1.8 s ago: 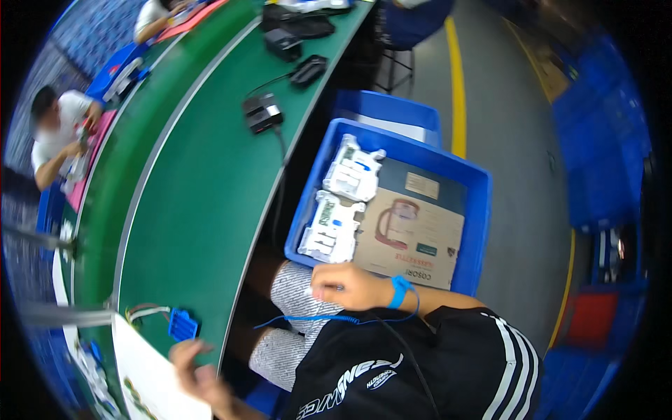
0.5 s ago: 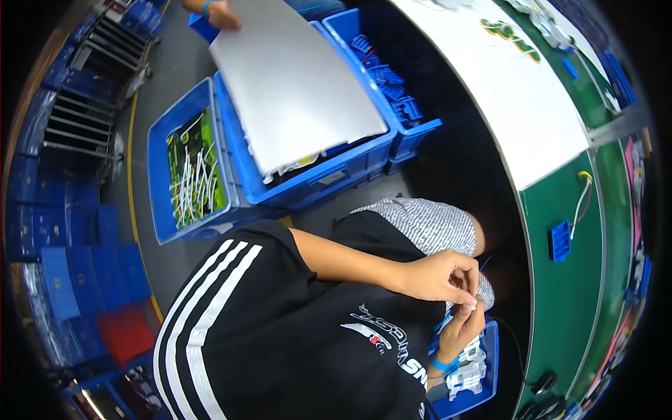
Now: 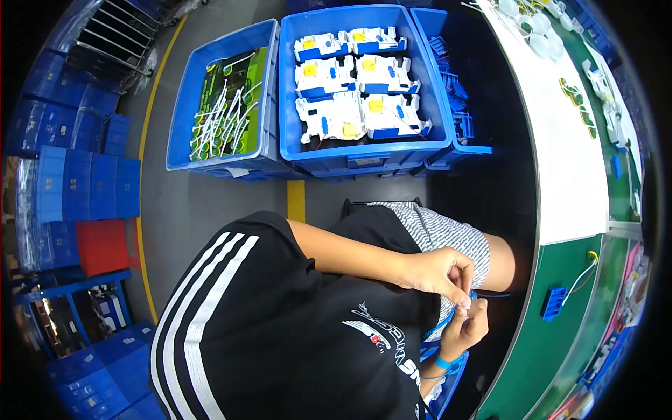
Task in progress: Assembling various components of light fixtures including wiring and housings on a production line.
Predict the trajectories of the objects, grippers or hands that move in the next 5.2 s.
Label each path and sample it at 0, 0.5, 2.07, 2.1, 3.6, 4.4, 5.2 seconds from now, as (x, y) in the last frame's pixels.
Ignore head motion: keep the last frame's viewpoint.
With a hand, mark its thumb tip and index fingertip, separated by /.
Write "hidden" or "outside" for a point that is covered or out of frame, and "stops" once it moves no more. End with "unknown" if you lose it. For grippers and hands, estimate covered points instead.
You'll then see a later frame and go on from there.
left hand: (466, 306)/(465, 294) (477, 309)/(480, 299) (408, 150)/(411, 156) (407, 151)/(410, 157) (539, 287)/(558, 286) (595, 235)/(597, 236) (586, 197)/(587, 199)
right hand: (461, 302)/(464, 311) (468, 311)/(463, 310) (457, 245)/(458, 248) (456, 245)/(458, 248) (531, 338)/(519, 353) (525, 343)/(508, 350) (406, 379)/(405, 395)

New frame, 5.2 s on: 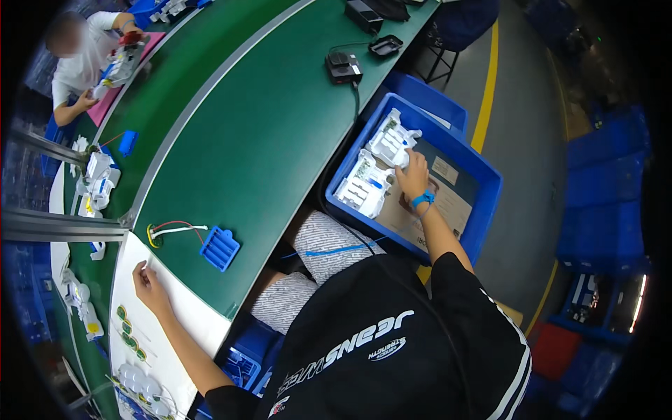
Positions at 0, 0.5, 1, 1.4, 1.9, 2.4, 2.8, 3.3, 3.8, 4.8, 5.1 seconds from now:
white housing with green circuit board: (393, 140) (395, 141) (359, 173) (234, 283) (241, 273) (263, 258) (278, 241) (263, 248) (251, 279) (206, 263) (206, 263)
yellow round cap with wires: (151, 235) (151, 235) (151, 235) (151, 235) (151, 235) (151, 235) (160, 229) (177, 233) (117, 214) (97, 185) (105, 198)
blue battery holder: (219, 248) (219, 248) (219, 248) (219, 248) (219, 248) (219, 248) (219, 248) (225, 245) (158, 250) (138, 266) (139, 266)
left hand: (147, 269)/(145, 262) (158, 264)/(156, 260) (220, 302)/(211, 291) (291, 315)/(257, 267) (299, 303)/(257, 270) (255, 276)/(266, 248) (160, 225)/(152, 232) (168, 223)/(154, 224) (121, 205)/(114, 203) (103, 185)/(94, 171) (110, 195)/(107, 184)
right hand: (396, 169)/(407, 149) (390, 154)/(397, 129) (306, 144)/(299, 118) (292, 280)/(254, 303) (286, 299)/(241, 279) (311, 286)/(263, 271) (307, 267)/(276, 237) (282, 272)/(254, 244) (270, 296)/(240, 275) (147, 198)/(138, 175) (159, 253)/(162, 249)

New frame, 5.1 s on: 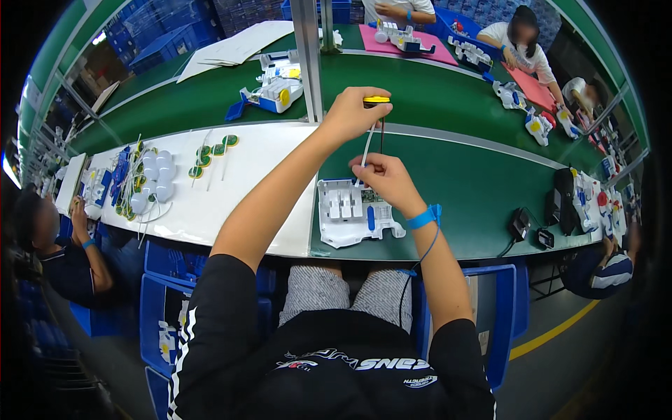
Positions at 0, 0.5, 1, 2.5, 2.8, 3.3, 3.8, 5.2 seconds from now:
yellow round cap with wires: (376, 101) (349, 135) (361, 137) (332, 157) (314, 176) (312, 194) (310, 195) (316, 188)
left hand: (390, 109)/(388, 100) (362, 132)/(360, 125) (373, 139)/(370, 130) (346, 167)/(336, 153) (327, 181)/(315, 169) (323, 199)/(313, 186) (315, 200)/(310, 191) (320, 199)/(317, 179)
right hand: (356, 169)/(355, 169) (372, 195)/(370, 188) (372, 199)/(375, 193) (363, 181)/(361, 175) (360, 182)/(359, 180) (369, 195)/(362, 184) (340, 224)/(327, 192) (340, 222)/(333, 188)

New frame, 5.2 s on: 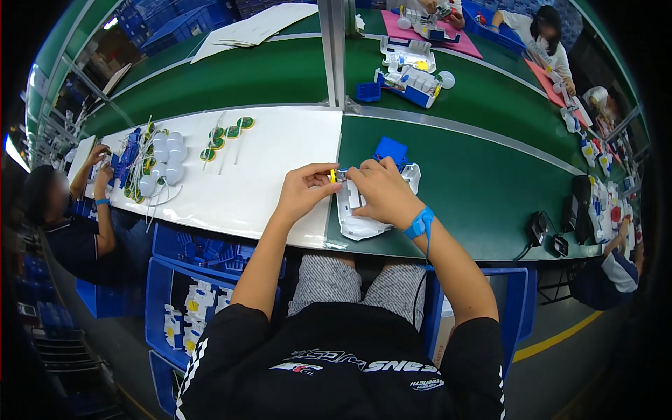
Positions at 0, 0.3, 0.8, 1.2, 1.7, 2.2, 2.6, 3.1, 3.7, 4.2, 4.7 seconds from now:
white housing with green circuit board: (373, 204) (373, 203) (373, 203) (374, 201) (373, 198) (374, 207) (375, 200) (381, 186) (365, 187) (370, 192) (365, 193)
yellow round cap with wires: (334, 176) (335, 176) (338, 175) (338, 175) (342, 184) (342, 194) (349, 182) (352, 163) (336, 171) (338, 176) (325, 174)
white housing shell with yellow insert: hidden hidden hidden hidden hidden hidden hidden (179, 306) (199, 309) (171, 304) (244, 157)
left hand: (338, 189)/(335, 167) (340, 188)/(339, 166) (344, 186)/(344, 166) (339, 183)/(339, 170) (344, 183)/(344, 163) (350, 195)/(350, 175) (353, 185)/(354, 173) (304, 221)/(301, 206) (202, 317)/(212, 312) (177, 321)/(181, 315) (220, 132)/(211, 119)
right hand: (357, 215)/(352, 178) (356, 214)/(349, 174) (357, 212)/(350, 173) (358, 211)/(349, 173) (362, 215)/(353, 176) (356, 215)/(353, 178) (358, 209)/(356, 173) (370, 191)/(368, 159) (352, 198)/(346, 164) (357, 205)/(352, 170) (370, 185)/(372, 161)

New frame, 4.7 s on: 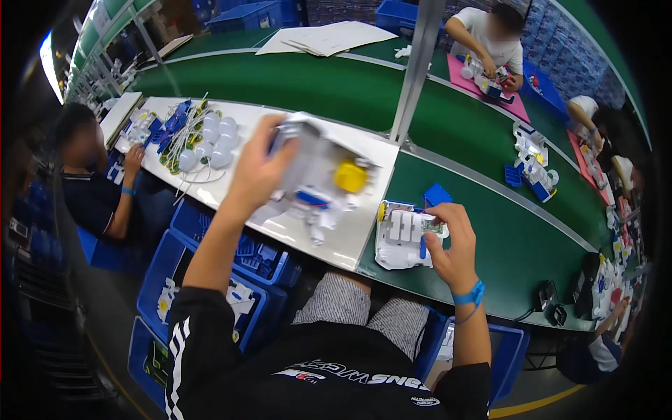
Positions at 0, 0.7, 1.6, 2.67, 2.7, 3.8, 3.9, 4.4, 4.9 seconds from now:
white housing shell with yellow insert: (315, 176) (437, 160) (419, 169) stops
left hand: (294, 142)/(286, 124) (458, 140)/(459, 128) (413, 113)/(396, 150) (398, 235)/(375, 237) (397, 239)/(374, 238) (413, 220)/(410, 219) (413, 219)/(410, 217) (415, 211)/(411, 215) (418, 206)/(413, 204)
right hand: (423, 235)/(431, 213) (445, 189)/(442, 188) (463, 233)/(462, 231) (430, 225)/(430, 220) (430, 225)/(430, 220) (427, 209)/(430, 191) (426, 209)/(428, 194) (427, 214)/(427, 208) (429, 206)/(429, 203)

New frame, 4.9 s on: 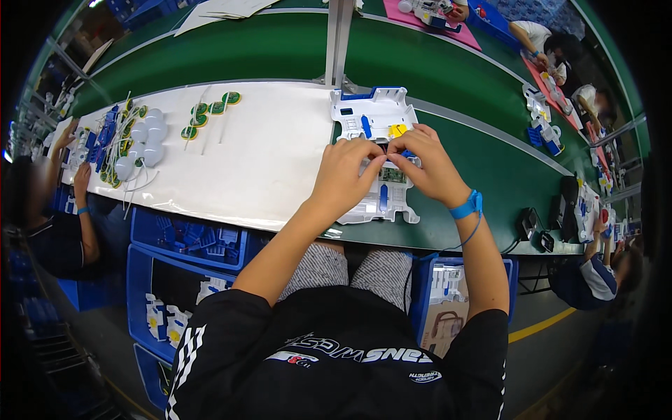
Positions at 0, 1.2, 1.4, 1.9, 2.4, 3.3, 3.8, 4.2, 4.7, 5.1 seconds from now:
white light bulb with wire: hidden hidden hidden hidden hidden hidden (152, 150) (140, 100) (339, 188) (354, 143)
left hand: (381, 161)/(376, 158) (368, 184)/(368, 162) (367, 185)/(368, 161) (363, 184)/(366, 160) (363, 183)/(366, 159) (375, 184)/(373, 160) (164, 154)/(150, 138) (157, 103)/(140, 84) (318, 229)/(357, 200) (370, 184)/(361, 122)
right hand: (394, 159)/(393, 154) (388, 167)/(387, 165) (388, 166)/(387, 164) (385, 163)/(385, 163) (390, 163)/(384, 165) (390, 161)/(384, 159) (434, 211)/(440, 217) (426, 220)/(434, 220) (387, 196)/(382, 174) (410, 187)/(406, 185)

